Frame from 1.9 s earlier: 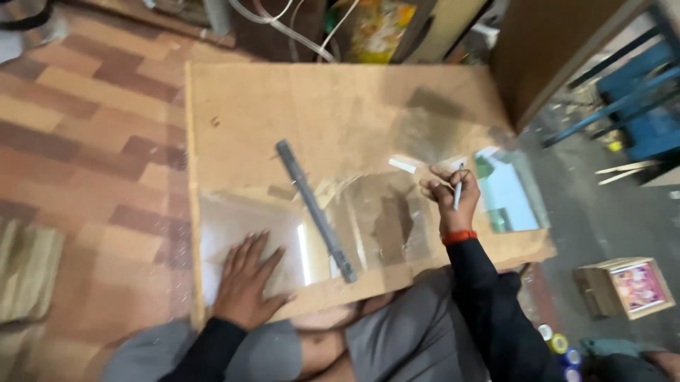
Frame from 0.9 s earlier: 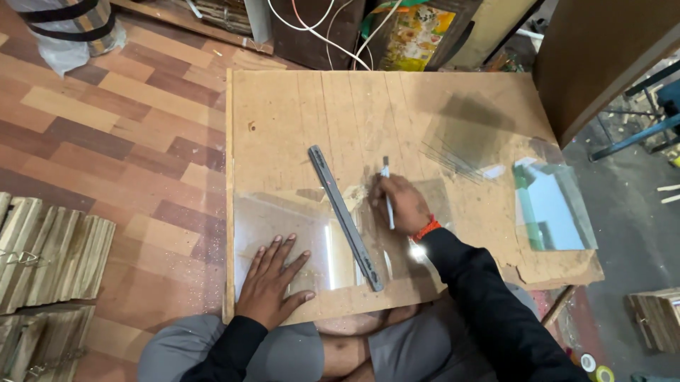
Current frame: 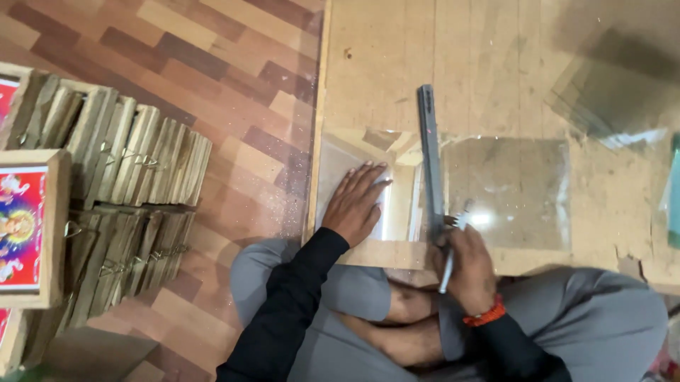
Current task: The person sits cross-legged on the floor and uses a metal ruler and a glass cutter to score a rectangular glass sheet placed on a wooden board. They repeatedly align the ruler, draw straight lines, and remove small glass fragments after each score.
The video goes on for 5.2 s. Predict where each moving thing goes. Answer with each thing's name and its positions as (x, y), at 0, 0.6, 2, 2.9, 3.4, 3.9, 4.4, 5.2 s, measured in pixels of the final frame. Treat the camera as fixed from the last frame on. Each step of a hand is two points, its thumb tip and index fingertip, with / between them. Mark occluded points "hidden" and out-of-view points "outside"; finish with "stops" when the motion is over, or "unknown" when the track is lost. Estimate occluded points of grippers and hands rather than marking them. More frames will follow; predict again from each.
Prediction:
grey metal ruler: (432, 170) (388, 178) (391, 178) (392, 178) (392, 178) (394, 179) (422, 184) (455, 214)
pen-shaped glass cutter: (454, 249) (579, 192) (415, 278) (413, 153) (419, 185) (413, 265) (433, 262) (434, 309)
clear rectangular glass sheet: (442, 189) (442, 189) (442, 189) (442, 189) (442, 189) (442, 189) (442, 189) (443, 215)
left hand: (377, 205)/(387, 180) (388, 243)/(390, 178) (390, 250)/(392, 178) (393, 251)/(394, 179) (392, 248)/(394, 179) (394, 244)/(396, 176) (403, 205)/(402, 166) (402, 285)/(396, 229)
right hand: (435, 248)/(444, 239) (542, 181)/(567, 183) (406, 275)/(411, 264) (405, 151)/(409, 143) (402, 185)/(410, 180) (401, 259)/(404, 255) (411, 253)/(431, 240) (423, 275)/(419, 289)

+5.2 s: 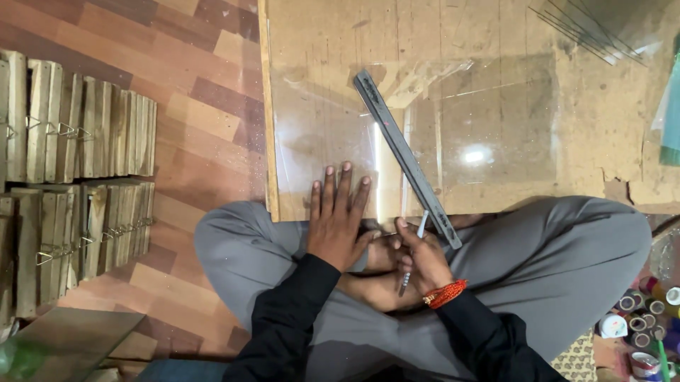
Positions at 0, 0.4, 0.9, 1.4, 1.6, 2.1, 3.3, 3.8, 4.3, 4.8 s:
grey metal ruler: (408, 159) (408, 159) (408, 159) (408, 159) (408, 159) (408, 159) (353, 124) stops
pen-shaped glass cutter: (413, 253) (416, 251) (418, 214) (603, 101) (633, 74) (511, 119) (494, 180) (400, 206) (381, 167) (376, 92)
clear rectangular glass sheet: (414, 154) (416, 152) (455, 145) (470, 152) (428, 148) (379, 129) (369, 129) stops
small clear glass pane: hidden hidden (336, 163) (612, 8) outside outside stops
left hand: (378, 233)/(366, 175) (383, 234)/(364, 177) (389, 228)/(380, 169) (424, 233)/(417, 186) (407, 211)/(391, 172) (326, 199)/(312, 173) (360, 194)/(358, 115) stops
right hand: (400, 220)/(398, 235) (401, 223)/(399, 233) (385, 216)/(382, 204) (609, 44)/(606, 46) (639, 11)/(622, 19) (503, 133)/(505, 112) (494, 157)/(469, 158) (396, 203)/(398, 194) (372, 160)/(374, 150) (364, 88)/(371, 80)

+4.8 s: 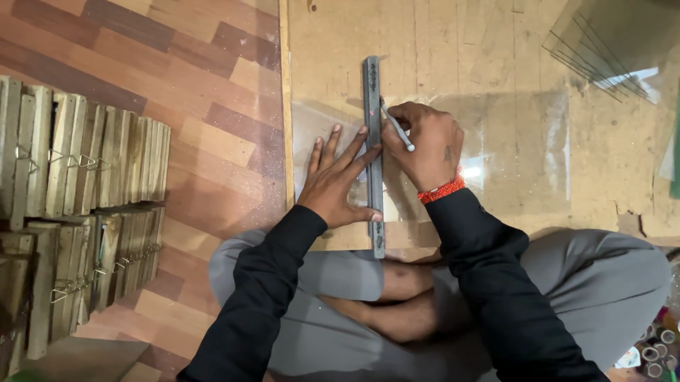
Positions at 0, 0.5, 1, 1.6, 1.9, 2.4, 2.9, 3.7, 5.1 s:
grey metal ruler: (374, 157) (375, 157) (375, 158) (471, 208) stops
pen-shaped glass cutter: (396, 125) (400, 104) (402, 252) (441, 318) (421, 315) (408, 295) (411, 294) (527, 201) (419, 202)
clear rectangular glass sheet: (387, 159) (387, 159) (387, 159) (386, 172) (384, 192) (382, 189) (384, 188) (430, 196) (355, 162)
small clear glass pane: hidden hidden hidden hidden hidden hidden hidden (513, 145) (620, 39)
left hand: (378, 225)/(377, 146) (379, 224)/(378, 145) (380, 221)/(378, 143) (373, 205)/(364, 164) (393, 263)/(376, 201) (386, 262)/(385, 211) (388, 261)/(386, 209) (431, 252)/(444, 210) (325, 223)/(325, 179)
right hand: (384, 122)/(391, 113) (385, 107)/(392, 103) (386, 246)/(391, 238) (445, 287)/(419, 300) (416, 279)/(398, 271) (407, 254)/(402, 260) (409, 255)/(401, 259) (518, 165)/(513, 161) (395, 213)/(393, 188)

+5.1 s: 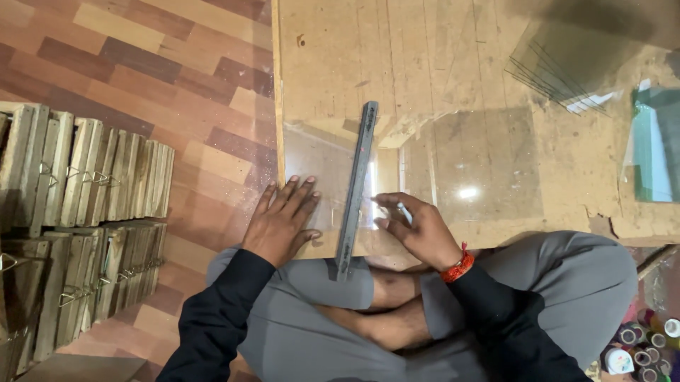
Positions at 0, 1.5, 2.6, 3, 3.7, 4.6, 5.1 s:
grey metal ruler: (356, 191) (361, 179) (361, 179) (362, 178) (394, 187) (451, 204) (451, 204)
pen-shaped glass cutter: (403, 211) (390, 263) (378, 112) (386, 225) (426, 251) (390, 297) (393, 294)
clear rectangular glass sheet: (342, 176) (343, 174) (343, 174) (343, 174) (343, 174) (343, 203) (330, 204)
left hand: (317, 235)/(316, 194) (369, 246)/(361, 164) (371, 245)/(362, 165) (372, 241)/(362, 163) (394, 211)/(387, 162) (364, 270)/(362, 214) (367, 270)/(361, 212)
right hand: (381, 223)/(378, 200) (384, 264)/(385, 247) (366, 118)/(373, 114) (373, 222)/(376, 217) (411, 245)/(417, 239) (382, 258)/(381, 267) (383, 258)/(379, 267)

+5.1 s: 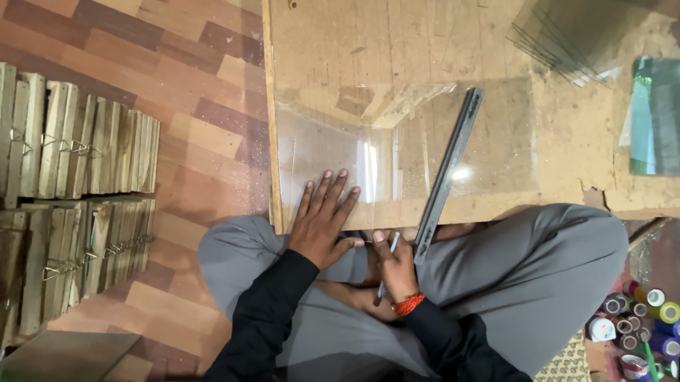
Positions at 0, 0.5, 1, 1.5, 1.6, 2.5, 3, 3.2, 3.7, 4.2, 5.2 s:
grey metal ruler: (446, 175) (446, 175) (446, 175) (446, 175) (446, 175) (446, 175) (379, 163) (352, 155) stops
pen-shaped glass cutter: (387, 268) (467, 183) (503, 113) (456, 178) (497, 167) (543, 122) (392, 150) (363, 142) (426, 199) (390, 232) (378, 129)
clear rectangular glass sheet: (324, 178) (324, 177) (324, 177) (404, 172) (448, 147) (518, 99) hidden hidden hidden hidden hidden
narrow glass offcut strip: (378, 178) (458, 114) (478, 20) (451, 17) stops
left hand: (361, 244)/(356, 187) (361, 240)/(354, 183) (360, 237)/(353, 182) (418, 219)/(417, 160) (397, 204)/(386, 147) (352, 200)/(337, 162) (357, 182)/(348, 131) (361, 209)/(356, 142) (362, 214)/(355, 143) stops
right hand: (377, 234)/(373, 243) (458, 148)/(456, 161) (475, 86)/(476, 64) (420, 174)/(412, 145) (476, 145)/(468, 118) (523, 127)/(526, 101) (385, 176)/(379, 132) (358, 157)/(353, 123) (460, 182)/(416, 190) (384, 233)/(390, 219) (367, 124)/(373, 119)

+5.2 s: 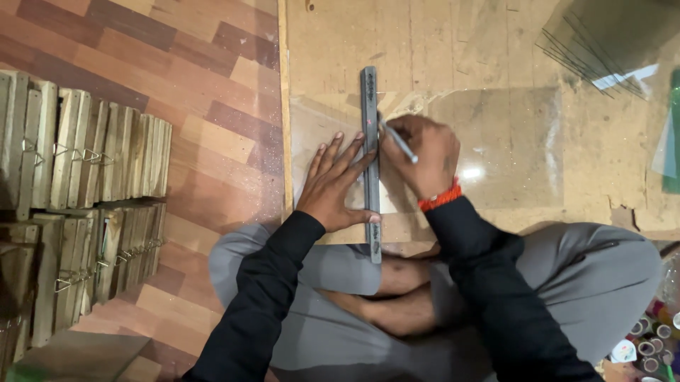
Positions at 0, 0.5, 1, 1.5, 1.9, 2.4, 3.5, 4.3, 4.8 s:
grey metal ruler: (372, 164) (371, 164) (371, 164) (381, 165) (405, 154) (412, 153) stops
pen-shaped glass cutter: (396, 138) (391, 104) (402, 187) (415, 235) (484, 231) (420, 280) (426, 234) (625, 115) (675, 80)
clear rectangular glass sheet: (427, 152) (427, 152) (427, 152) (427, 152) (425, 172) (426, 179) (470, 171) (409, 168) (384, 156)
small clear glass pane: hidden hidden hidden hidden hidden hidden (343, 177) (583, 53) (604, 34)
left hand: (378, 225)/(372, 151) (378, 226)/(374, 152) (378, 222)/(377, 150) (386, 193)/(384, 141) (383, 256)/(374, 187) (380, 249)/(382, 199) (394, 276)/(403, 257) (383, 226)/(372, 186) (340, 219)/(328, 180)
right hand: (385, 133)/(391, 128) (381, 104)/(386, 98) (384, 186)/(390, 180) (393, 235)/(404, 221) (454, 227)/(469, 220) (417, 244)/(405, 254) (399, 229)/(389, 204) (610, 81)/(629, 64) (622, 63)/(653, 39)

